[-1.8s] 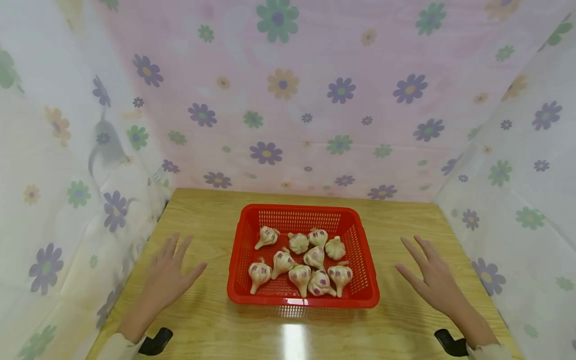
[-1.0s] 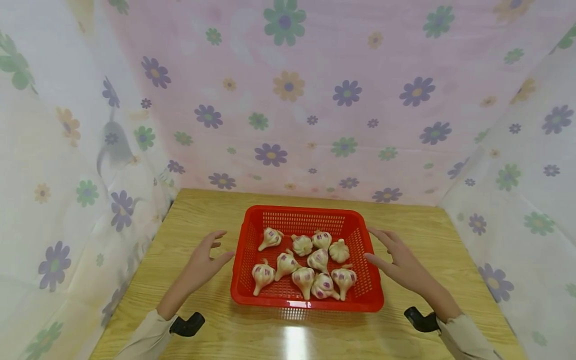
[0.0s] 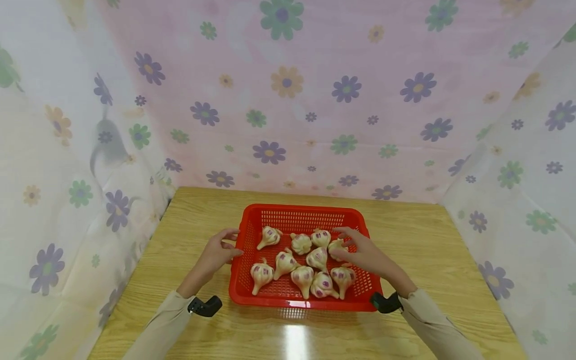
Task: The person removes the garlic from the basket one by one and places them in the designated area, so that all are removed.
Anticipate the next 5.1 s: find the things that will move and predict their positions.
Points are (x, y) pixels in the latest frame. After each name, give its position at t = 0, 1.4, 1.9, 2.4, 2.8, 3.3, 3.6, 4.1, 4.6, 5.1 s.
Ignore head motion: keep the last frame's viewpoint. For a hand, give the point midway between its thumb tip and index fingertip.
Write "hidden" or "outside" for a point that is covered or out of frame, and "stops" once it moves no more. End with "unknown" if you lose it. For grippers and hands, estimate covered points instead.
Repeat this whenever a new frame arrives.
white garlic bulb with purple marks: (317, 258) (307, 259) (316, 250) (333, 234) (344, 225) (359, 219) (367, 216) (378, 217) (378, 220) (378, 226)
right hand: (338, 243) (311, 258) (321, 246) (338, 232) (350, 221) (365, 213) (375, 209) (384, 209) (385, 215) (384, 221)

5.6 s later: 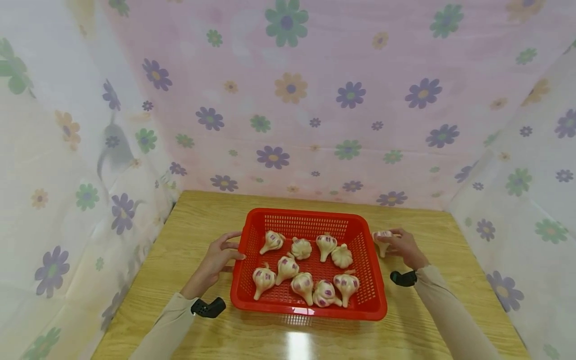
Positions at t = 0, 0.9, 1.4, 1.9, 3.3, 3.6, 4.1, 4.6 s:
right hand: (389, 234) (390, 234) (393, 228) (382, 223) (339, 229) (333, 237) (323, 240) (318, 242)

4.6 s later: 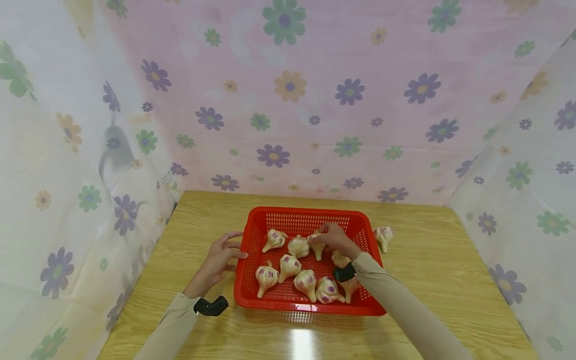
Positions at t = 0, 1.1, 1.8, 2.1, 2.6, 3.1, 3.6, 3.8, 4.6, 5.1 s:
white garlic bulb with purple marks: (317, 243) (326, 232) (343, 226) (354, 224) (372, 222) (386, 221) (398, 224) (402, 226) (414, 234) (411, 239)
right hand: (320, 239) (328, 227) (348, 219) (360, 217) (380, 213) (394, 211) (405, 214) (409, 216) (419, 226) (416, 229)

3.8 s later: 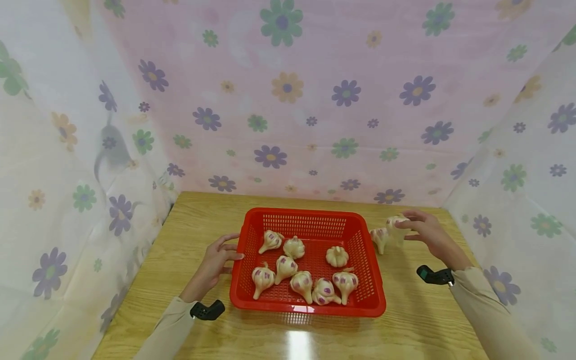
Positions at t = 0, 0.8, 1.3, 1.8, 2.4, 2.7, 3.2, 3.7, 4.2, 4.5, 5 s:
white garlic bulb with purple marks: (398, 227) (410, 235) (407, 240) stops
right hand: (405, 218) (415, 228) (412, 231) (411, 230) (416, 226) (411, 221) (399, 218) (385, 218) (365, 220) (348, 223) (327, 230)

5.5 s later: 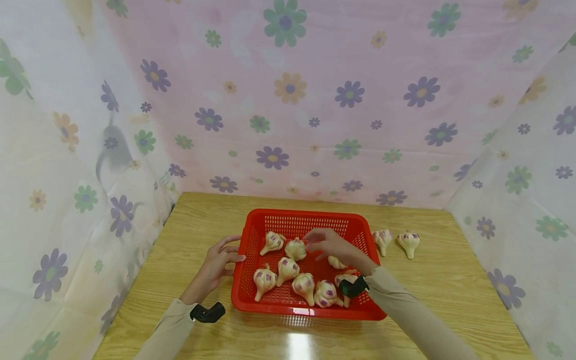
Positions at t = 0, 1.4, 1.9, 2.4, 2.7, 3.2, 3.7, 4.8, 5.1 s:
white garlic bulb with purple marks: (287, 269) (274, 267) (271, 267) (278, 260) (284, 257) (298, 250) (309, 246) (335, 238) (343, 236)
right hand: (309, 246) (277, 263) (273, 263) (279, 255) (286, 251) (301, 245) (311, 238) (339, 230) (348, 228)

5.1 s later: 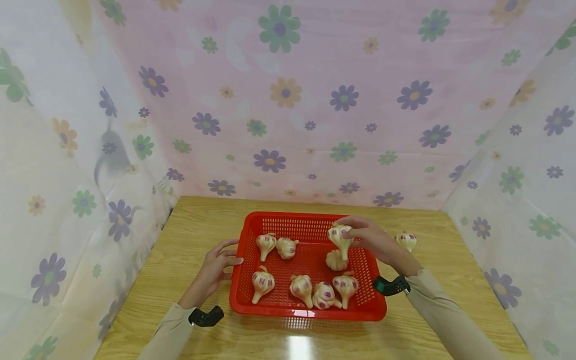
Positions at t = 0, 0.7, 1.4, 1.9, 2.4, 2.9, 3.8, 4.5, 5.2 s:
white garlic bulb with purple marks: (340, 237) (366, 236) (388, 236) (400, 236) (408, 238) (419, 238) (434, 243) (434, 249) (431, 247)
right hand: (345, 229) (372, 227) (394, 225) (406, 226) (414, 227) (424, 226) (436, 234) (434, 240) (435, 239)

